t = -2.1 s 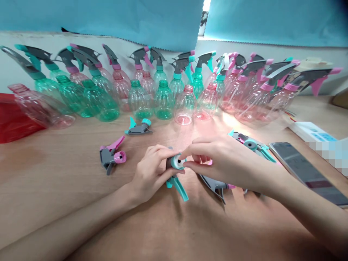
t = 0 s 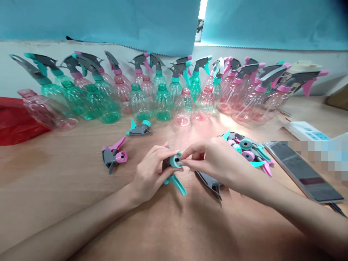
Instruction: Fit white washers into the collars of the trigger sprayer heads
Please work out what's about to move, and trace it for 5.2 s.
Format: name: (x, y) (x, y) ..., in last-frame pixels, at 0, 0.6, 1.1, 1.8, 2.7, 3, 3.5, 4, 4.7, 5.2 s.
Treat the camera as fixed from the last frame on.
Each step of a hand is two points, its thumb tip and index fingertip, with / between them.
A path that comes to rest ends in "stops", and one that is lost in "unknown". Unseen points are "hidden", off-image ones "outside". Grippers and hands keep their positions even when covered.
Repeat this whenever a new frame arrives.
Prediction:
grey and teal trigger sprayer head: (173, 167) (185, 161) (211, 145) (200, 138) stops
grey and pink trigger sprayer head: (113, 156) (113, 156) (113, 156) (108, 160) (163, 170) (171, 168) (172, 166) (169, 165) (169, 170) (170, 172)
white washer: (177, 159) (189, 153) hidden hidden hidden hidden hidden hidden hidden hidden
left hand: (180, 168)/(181, 155) (192, 161)/(191, 148) (218, 137)/(217, 127) (121, 157)/(120, 149) (176, 177)/(170, 162) (177, 172)/(176, 164) (174, 168)/(176, 160) (172, 165)/(172, 163) (172, 167)/(175, 165) (179, 171)/(177, 167)
right hand: (186, 162)/(181, 168) (212, 145)/(204, 148) (228, 126)/(219, 124) (191, 158)/(188, 150) (179, 168)/(182, 171) (181, 172)/(185, 171) (182, 170)/(189, 165) (184, 171)/(181, 167) (183, 168)/(182, 166) (186, 165)/(184, 164)

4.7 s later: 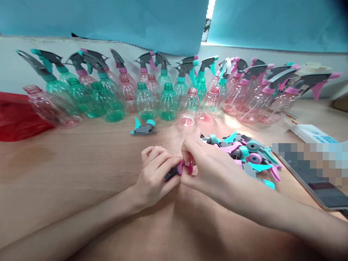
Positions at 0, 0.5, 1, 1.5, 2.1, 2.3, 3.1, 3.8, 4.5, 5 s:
grey and pink trigger sprayer head: (176, 170) (179, 172) (181, 171) (180, 166) (178, 154) (179, 155) (174, 160) (175, 160) (175, 161) (175, 165)
white washer: hidden hidden hidden hidden hidden (187, 162) (185, 156) (179, 162) (178, 163) (180, 166)
left hand: (179, 168)/(183, 165) (187, 172)/(184, 167) (188, 175)/(186, 168) (184, 172)/(183, 164) (179, 165)/(181, 162) (181, 164)/(181, 160) (182, 168)/(181, 156) (183, 168)/(180, 158) (182, 168)/(179, 158) (186, 171)/(181, 161)
right hand: (191, 169)/(191, 167) (194, 166)/(193, 165) (189, 173)/(192, 161) (187, 172)/(194, 158) (191, 168)/(202, 177) (190, 165)/(195, 175) (189, 157)/(191, 160) (188, 162)/(182, 163) (190, 162)/(193, 171) (187, 165)/(192, 173)

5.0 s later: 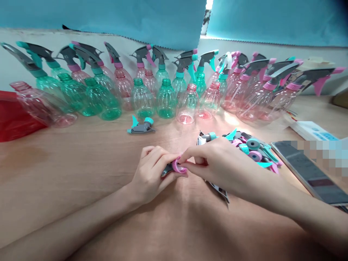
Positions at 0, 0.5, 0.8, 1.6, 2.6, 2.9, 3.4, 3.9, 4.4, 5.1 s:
grey and pink trigger sprayer head: (174, 167) (174, 166) (172, 164) (234, 146) hidden hidden hidden hidden hidden hidden
grey and teal trigger sprayer head: (141, 127) (141, 127) (141, 127) (141, 127) (153, 131) (170, 154) (168, 154) (172, 159) (172, 163) (170, 159)
left hand: (185, 171)/(180, 160) (184, 170)/(180, 160) (182, 166)/(180, 157) (238, 151)/(233, 137) (165, 135)/(158, 134) (180, 164)/(178, 151) (172, 162)/(178, 150) (179, 172)/(177, 160) (180, 176)/(178, 166) (179, 174)/(178, 159)
right hand: (186, 164)/(192, 173) (189, 166)/(199, 177) (184, 166)/(190, 174) (260, 111)/(249, 117) (223, 166)/(216, 161) (208, 161)/(200, 155) (190, 157)/(187, 159) (179, 166)/(179, 160) (180, 173)/(187, 164) (177, 168)/(183, 165)

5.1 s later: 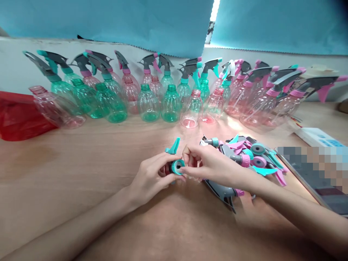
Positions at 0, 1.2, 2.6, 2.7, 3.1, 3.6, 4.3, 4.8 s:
white washer: hidden hidden (183, 154) (181, 155) (174, 163) stops
left hand: (183, 177)/(182, 162) (175, 167)/(178, 157) (182, 173)/(178, 161) (182, 173)/(178, 160) (182, 174)/(178, 161) (183, 175)/(179, 161) stops
right hand: (182, 171)/(187, 168) (180, 167)/(176, 163) (192, 156)/(190, 158) (189, 158)/(188, 161) (182, 167)/(179, 171) (185, 166)/(183, 166) (183, 167)/(181, 161) (184, 167)/(180, 165)

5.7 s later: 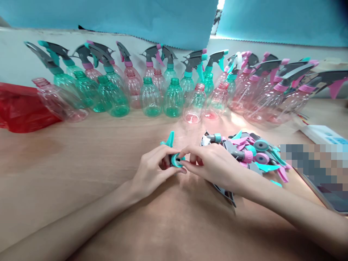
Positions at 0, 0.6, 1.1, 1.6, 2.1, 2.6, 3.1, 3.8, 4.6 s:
grey and teal trigger sprayer head: (173, 156) (210, 145) (217, 136) (225, 140) (241, 141) (225, 137) (220, 139) hidden hidden
grey and pink trigger sprayer head: (225, 192) (225, 192) (225, 192) (225, 192) (240, 180) (221, 188) (206, 183) (184, 166) (179, 163)
pile of pink and teal sprayer heads: (251, 154) (251, 154) (251, 154) (252, 158) (260, 164) (263, 163) (266, 165) (247, 165) (260, 164)
left hand: (185, 168)/(182, 158) (213, 157)/(219, 144) (220, 159)/(216, 139) (226, 200)/(225, 142) (246, 206)/(248, 155) (234, 209)/(232, 185) (215, 193)/(217, 181) (192, 171)/(194, 162) (188, 168)/(186, 157)
right hand: (185, 164)/(181, 159) (254, 143)/(240, 135) (261, 131)/(249, 124) (253, 166)/(246, 137) (263, 178)/(266, 147) (264, 188)/(264, 165) (217, 156)/(213, 138) (236, 176)/(231, 173) (204, 159)/(204, 160)

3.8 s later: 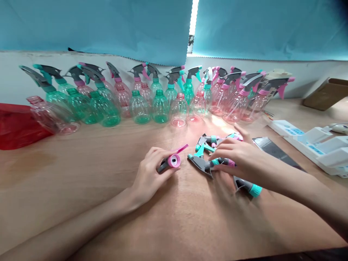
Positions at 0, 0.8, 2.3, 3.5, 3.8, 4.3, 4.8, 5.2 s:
pile of pink and teal sprayer heads: (222, 157) (230, 154) stops
left hand: (177, 166)/(178, 158) (173, 164)/(170, 154) (172, 167)/(173, 165) (172, 168)/(175, 167) (171, 169)/(174, 168) (173, 169)/(175, 167) (172, 170)/(175, 167) (172, 169)/(174, 170)
right hand: (213, 166)/(210, 165) (185, 154)/(186, 155) (180, 168)/(181, 161) (178, 173)/(181, 163) (176, 173)/(182, 164) (178, 174)/(181, 163) (178, 173)/(180, 164) (179, 176)/(178, 165)

